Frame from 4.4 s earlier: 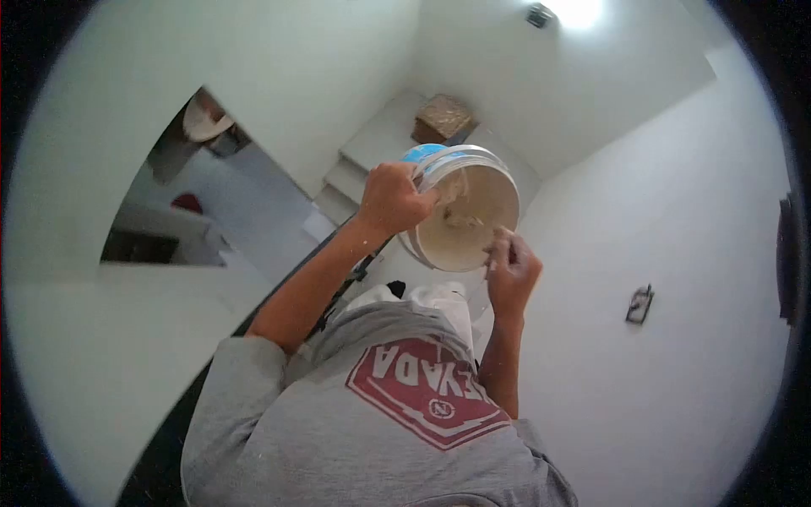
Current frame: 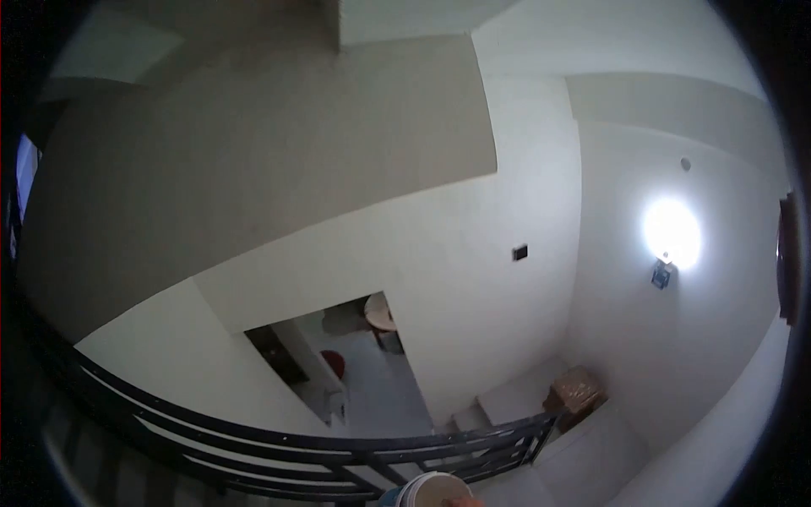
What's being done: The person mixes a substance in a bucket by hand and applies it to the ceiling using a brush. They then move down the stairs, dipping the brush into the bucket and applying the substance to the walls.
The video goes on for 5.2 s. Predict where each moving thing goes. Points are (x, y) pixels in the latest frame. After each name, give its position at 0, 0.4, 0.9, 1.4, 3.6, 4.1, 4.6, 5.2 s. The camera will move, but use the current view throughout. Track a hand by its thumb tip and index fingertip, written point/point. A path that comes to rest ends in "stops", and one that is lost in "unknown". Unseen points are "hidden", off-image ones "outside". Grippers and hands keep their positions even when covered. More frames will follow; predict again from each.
white and blue paint bucket: (427, 492) (432, 501) (472, 504) (474, 505) (526, 417) (493, 389) (483, 390) (479, 393)
paint-covered brush: hidden outside outside outside (543, 424) (511, 377) (500, 379) (498, 388)
left hand: (426, 502)/(410, 506) outside outside outside (508, 420)/(500, 427) (471, 396)/(471, 402) (467, 395)/(467, 399) (463, 400)/(465, 405)
right hand: outside/(442, 495) (456, 505)/(461, 503) outside/(515, 505) outside (565, 487)/(565, 489) (558, 489)/(559, 490) (566, 506)/(568, 506) (577, 497)/(578, 497)

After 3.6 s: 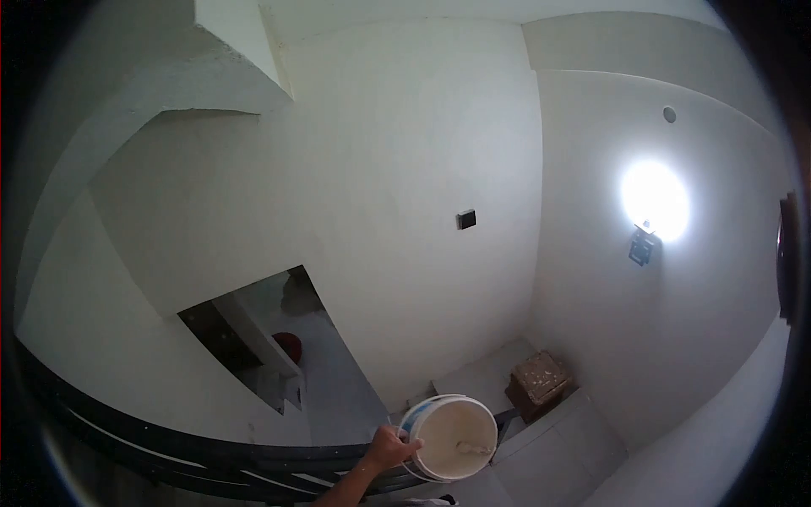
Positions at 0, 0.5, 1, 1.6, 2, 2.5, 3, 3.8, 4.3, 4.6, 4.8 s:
white and blue paint bucket: (447, 437) (409, 392) (397, 391) (393, 395) (389, 394) (390, 396) (409, 379) hidden hidden (569, 348) (567, 358)
paint-covered brush: (473, 449) (434, 376) (422, 378) (420, 389) (414, 386) (414, 390) (421, 365) hidden hidden (574, 339) (565, 347)
left hand: (420, 441)/(409, 448) (377, 400)/(378, 408) (375, 398)/(376, 403) (370, 404)/(375, 411) (369, 401)/(373, 410) (369, 403)/(368, 411) (403, 394)/(404, 405) unknown
right hand: outside outside outside outside (563, 506)/(564, 506) (592, 501)/(589, 506) (608, 456)/(609, 457) unknown

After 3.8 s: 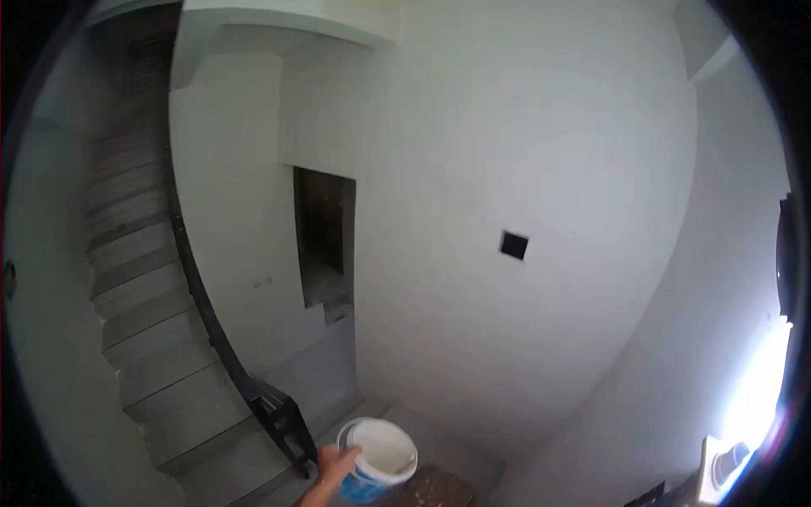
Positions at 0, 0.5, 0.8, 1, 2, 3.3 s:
white and blue paint bucket: hidden hidden (394, 488) (375, 487) (374, 489) (361, 468)
paint-covered brush: hidden hidden (417, 496) (399, 483) (398, 491) (382, 473)

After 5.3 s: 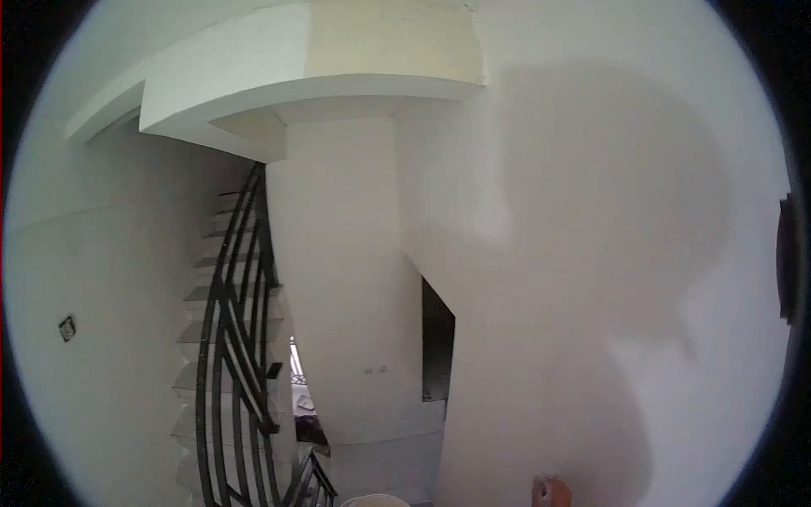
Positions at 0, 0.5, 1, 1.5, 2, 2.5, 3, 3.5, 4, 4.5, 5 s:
white and blue paint bucket: (375, 502) (361, 495) outside outside (345, 498) (374, 505) outside outside outside outside outside
paint-covered brush: hidden hidden hidden hidden (364, 496) (397, 505) outside outside outside outside outside
left hand: (361, 497)/(353, 500) (353, 502)/outside outside outside outside outside outside outside outside outside outside
right hand: (534, 486)/(539, 478) (551, 476)/(568, 470) (556, 479)/(574, 475) (484, 470)/(485, 472) (384, 494)/(384, 489) (409, 502)/(410, 492) outside outside outside/(384, 494) outside outside

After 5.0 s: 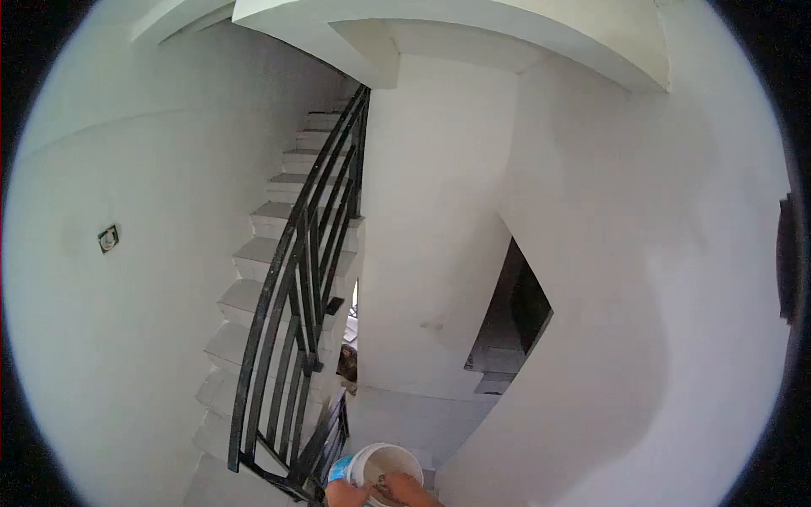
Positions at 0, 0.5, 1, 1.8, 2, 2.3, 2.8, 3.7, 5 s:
white and blue paint bucket: (379, 474) (394, 474) (391, 457) (412, 453) (409, 454) (410, 439) (411, 416) (365, 434) (378, 440)
paint-covered brush: (379, 485) (388, 483) (417, 470) (445, 459) (445, 462) (452, 438) (466, 387) (401, 445) (404, 457)
left hand: (373, 485)/(355, 487) (391, 483)/(371, 492) (383, 465)/(364, 473) (399, 459)/(389, 468) (393, 462)/(383, 470) unknown
right hand: (380, 484)/(382, 477) (385, 485)/(384, 480) (423, 476)/(423, 471) (451, 471)/(448, 466) (452, 475)/(450, 469) unknown

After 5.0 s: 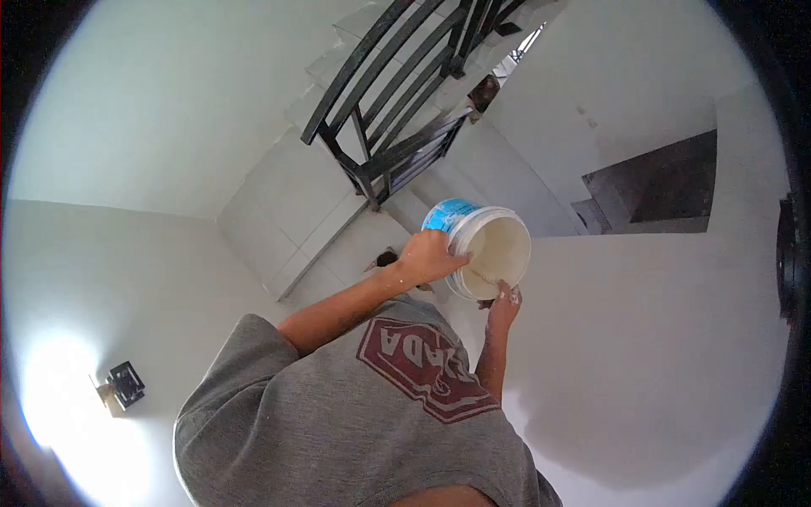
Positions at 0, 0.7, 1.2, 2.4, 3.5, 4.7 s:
white and blue paint bucket: (482, 250) (483, 229) (475, 245) (484, 262) (472, 258) (473, 261)
paint-covered brush: (488, 279) (502, 259) (492, 268) (495, 282) stops
left hand: (468, 258)/(443, 256) (465, 240)/(440, 242) (433, 262)/(422, 259) (455, 275)/(446, 271) (453, 276)/(435, 274) (455, 277)/(434, 278)
right hand: (504, 280)/(501, 280) (515, 259)/(513, 255) (503, 272)/(503, 267) (507, 284)/(507, 278) stops

